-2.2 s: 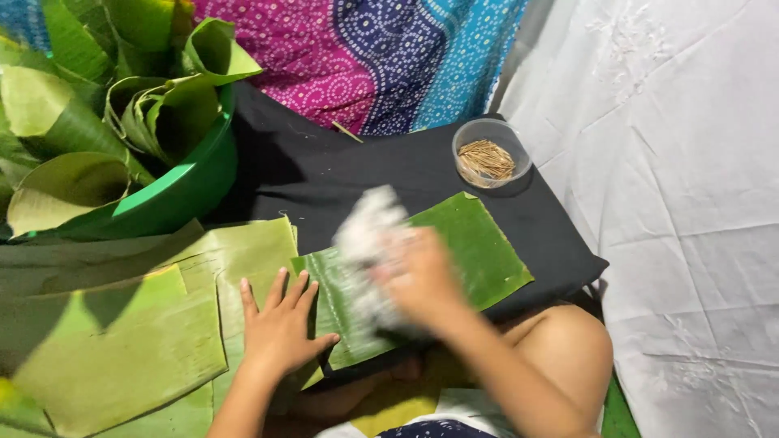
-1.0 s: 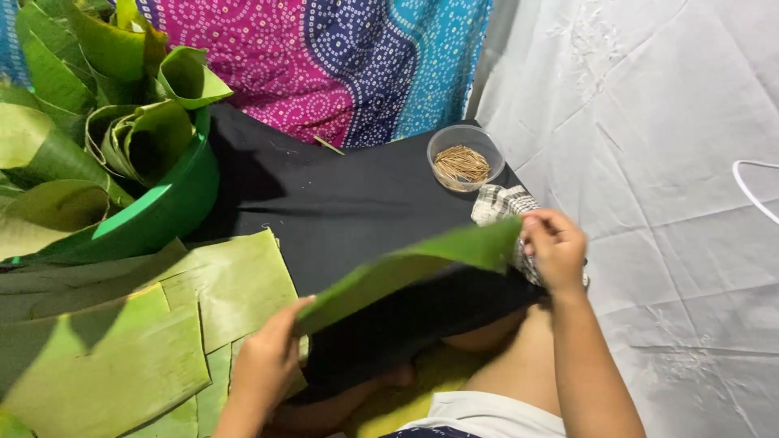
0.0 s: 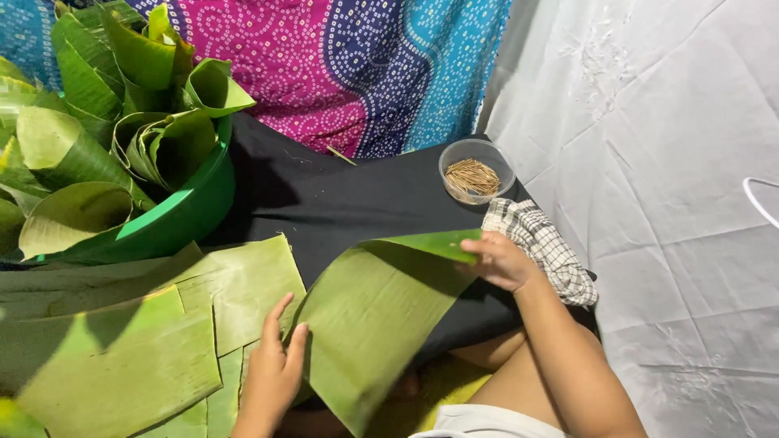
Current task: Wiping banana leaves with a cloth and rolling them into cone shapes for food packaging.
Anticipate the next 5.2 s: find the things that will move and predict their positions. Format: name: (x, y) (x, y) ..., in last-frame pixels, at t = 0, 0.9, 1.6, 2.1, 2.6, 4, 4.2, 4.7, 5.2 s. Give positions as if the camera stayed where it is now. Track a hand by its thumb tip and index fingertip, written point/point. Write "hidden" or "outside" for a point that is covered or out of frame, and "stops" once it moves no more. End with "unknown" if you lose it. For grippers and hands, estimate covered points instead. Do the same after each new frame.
glossy green banana leaf piece: (377, 310) (414, 315) (387, 312) (401, 277) (403, 277) (405, 258) (394, 243) (408, 231) (397, 152)
left hand: (301, 330)/(287, 296) (368, 351)/(384, 284) (343, 307)/(395, 321) (360, 338)/(351, 287) (376, 341)/(375, 327) (365, 308)/(386, 319) (361, 294)/(386, 306) (383, 293)/(404, 292) (416, 200)/(422, 192)
right hand: (466, 247)/(460, 243) (433, 350)/(418, 335) (422, 323)/(402, 302) (424, 298)/(408, 261) (425, 251)/(417, 269) (437, 257)/(420, 216) (420, 259)/(435, 171) (428, 269)/(437, 190) (481, 193)/(476, 185)

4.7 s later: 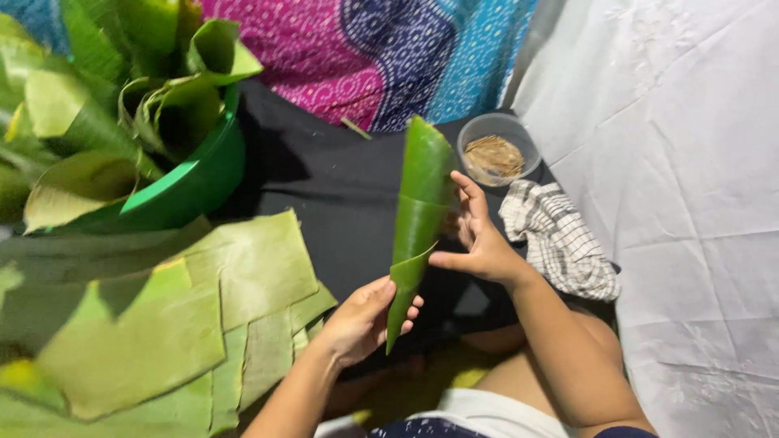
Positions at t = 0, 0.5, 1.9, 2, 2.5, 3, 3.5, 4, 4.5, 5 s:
glossy green banana leaf piece: (419, 219) (410, 133) (402, 132) (401, 133) (398, 130) (397, 133) (401, 132) (407, 134) stops
left hand: (390, 282)/(412, 281) (429, 185)/(436, 177) (423, 177)/(432, 171) (421, 176)/(431, 170) (424, 176)/(433, 169) (421, 176)/(431, 169) (421, 176)/(431, 169) (426, 178)/(425, 173) stops
right hand: (439, 260)/(452, 177) (498, 179)/(493, 171) (451, 161)/(451, 156) (450, 161)/(449, 155) (448, 163)/(446, 161) (443, 166)/(443, 155) (454, 168)/(452, 155) (452, 166)/(446, 163) (451, 165)/(451, 156) (446, 167)/(455, 160)

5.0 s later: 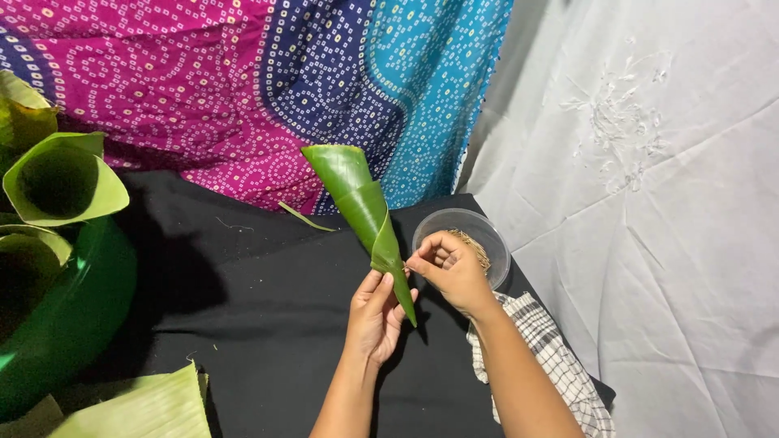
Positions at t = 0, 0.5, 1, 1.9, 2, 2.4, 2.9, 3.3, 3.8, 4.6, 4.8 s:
glossy green banana leaf piece: (363, 215) (361, 210) (367, 210) (366, 300) (364, 317) (356, 328) (344, 370) (356, 340) (332, 348) (332, 340) (299, 322)
left hand: (390, 277)/(390, 258) (388, 277)/(393, 259) (390, 280)/(397, 260) (336, 432)/(343, 403) outside/(336, 416) outside/(287, 405) outside outside/(291, 400) outside/(297, 395) outside/(181, 396) outside
right hand: (408, 262)/(419, 252) (411, 269)/(412, 246) (422, 258)/(419, 235) (346, 431)/(385, 301) (347, 434)/(384, 307) (319, 429)/(396, 325) outside/(376, 329) (318, 419)/(399, 328) (340, 423)/(378, 309) (318, 425)/(329, 387) (282, 428)/(284, 400)

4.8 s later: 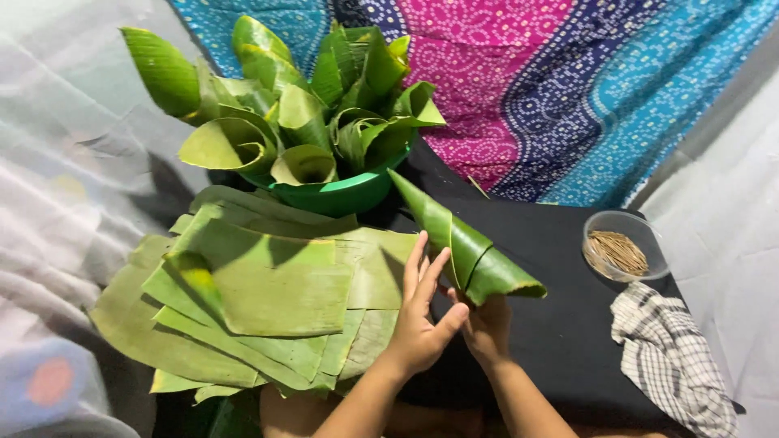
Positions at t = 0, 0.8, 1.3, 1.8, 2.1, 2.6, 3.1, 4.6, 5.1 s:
glossy green banana leaf piece: (472, 252) (319, 136) (308, 149) stops
green banana leaf piece with pale underside: hidden hidden hidden (294, 321) (294, 321) (294, 321) (294, 321) (312, 292) (443, 286)
yellow-edged banana leaf piece: (262, 283) (262, 283) (274, 270) (245, 260) (269, 262) (264, 268) (260, 267) (254, 249) (304, 259)
left hand: (462, 307)/(447, 249) (326, 207)/(308, 172) (329, 303)/(315, 270) (252, 288)/(237, 274) (299, 307)/(311, 279) (327, 312)/(300, 305) (342, 333)/(306, 301) (298, 294)/(286, 258) (297, 293)/(285, 259)
right hand: (456, 302)/(465, 285) (314, 189)/(306, 147) (364, 263)/(363, 247) (322, 294)/(324, 267) (353, 301)/(340, 268) (394, 263)/(405, 231) (406, 258)/(409, 246) (329, 281)/(340, 282) (498, 284)/(502, 285)

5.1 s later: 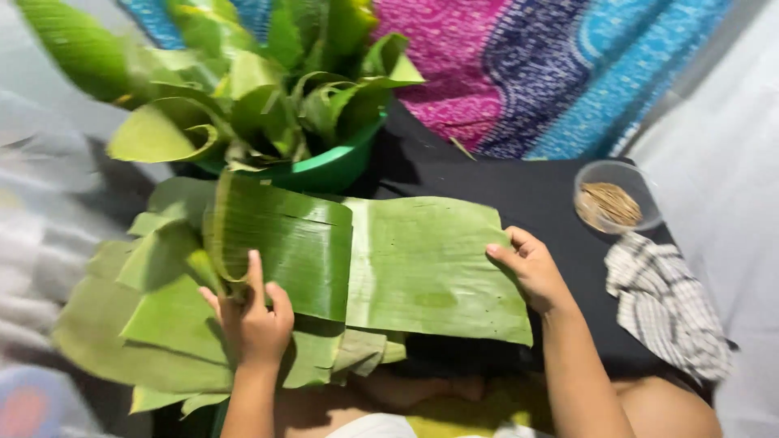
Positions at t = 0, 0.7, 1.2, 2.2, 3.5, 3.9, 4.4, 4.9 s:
white checked cloth: (666, 304) (666, 304) (666, 304) (656, 290) (557, 262) (504, 301) (667, 293) (736, 327)
green banana leaf piece with pale underside: (432, 268) (476, 272) (479, 275) (511, 284) (481, 294) (526, 273) (493, 281) (509, 266)
yellow-edged banana leaf piece: (278, 249) (224, 264) (253, 276) (276, 268) stops
left hand: (275, 287)/(255, 253) (162, 301)/(117, 277) (219, 301)/(192, 268) (431, 340)/(430, 330) (421, 335)/(403, 294) (413, 336)/(399, 295) (417, 339)/(405, 297) (421, 304)/(436, 289)
right hand: (490, 253)/(494, 254) (554, 272)/(553, 267) (555, 277)/(556, 264) (635, 294)/(669, 271) (522, 261)/(532, 230) (456, 313)/(451, 275) (654, 303)/(646, 271) (622, 342)/(596, 308)

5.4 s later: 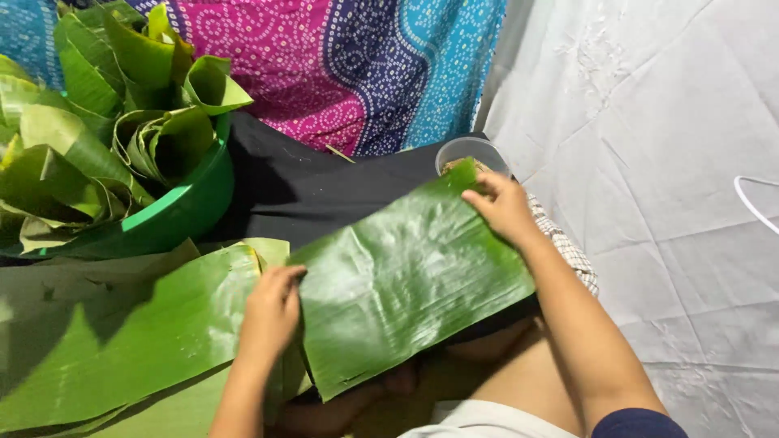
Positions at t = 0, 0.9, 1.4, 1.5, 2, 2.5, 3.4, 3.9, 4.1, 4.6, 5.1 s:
white checked cloth: (565, 249) (381, 252) (433, 238) (436, 243) (442, 274) (519, 244) (495, 253) stops
green banana leaf piece with pale underside: (408, 280) (376, 315) (378, 306) (381, 306) (373, 305) (395, 284) (420, 268) (372, 306) (380, 298) (391, 302) (401, 317)
left hand: (296, 291)/(303, 270) (322, 346)/(297, 311) (322, 348)/(297, 310) (324, 348)/(298, 310) (319, 351)/(294, 314) (377, 375)/(380, 318) (314, 321)/(320, 275) (285, 319)/(291, 270) (259, 308)/(278, 272) (275, 328)/(293, 293) (350, 344)/(359, 289)
right hand: (465, 195)/(469, 178) (367, 289)/(372, 265) (400, 258)/(406, 226) (403, 260)/(411, 231) (415, 294)/(415, 257) (488, 256)/(490, 229) (477, 262)/(472, 254) (409, 278)/(398, 270) (400, 309)/(399, 306) (389, 327)/(384, 315) (405, 338)/(393, 331)

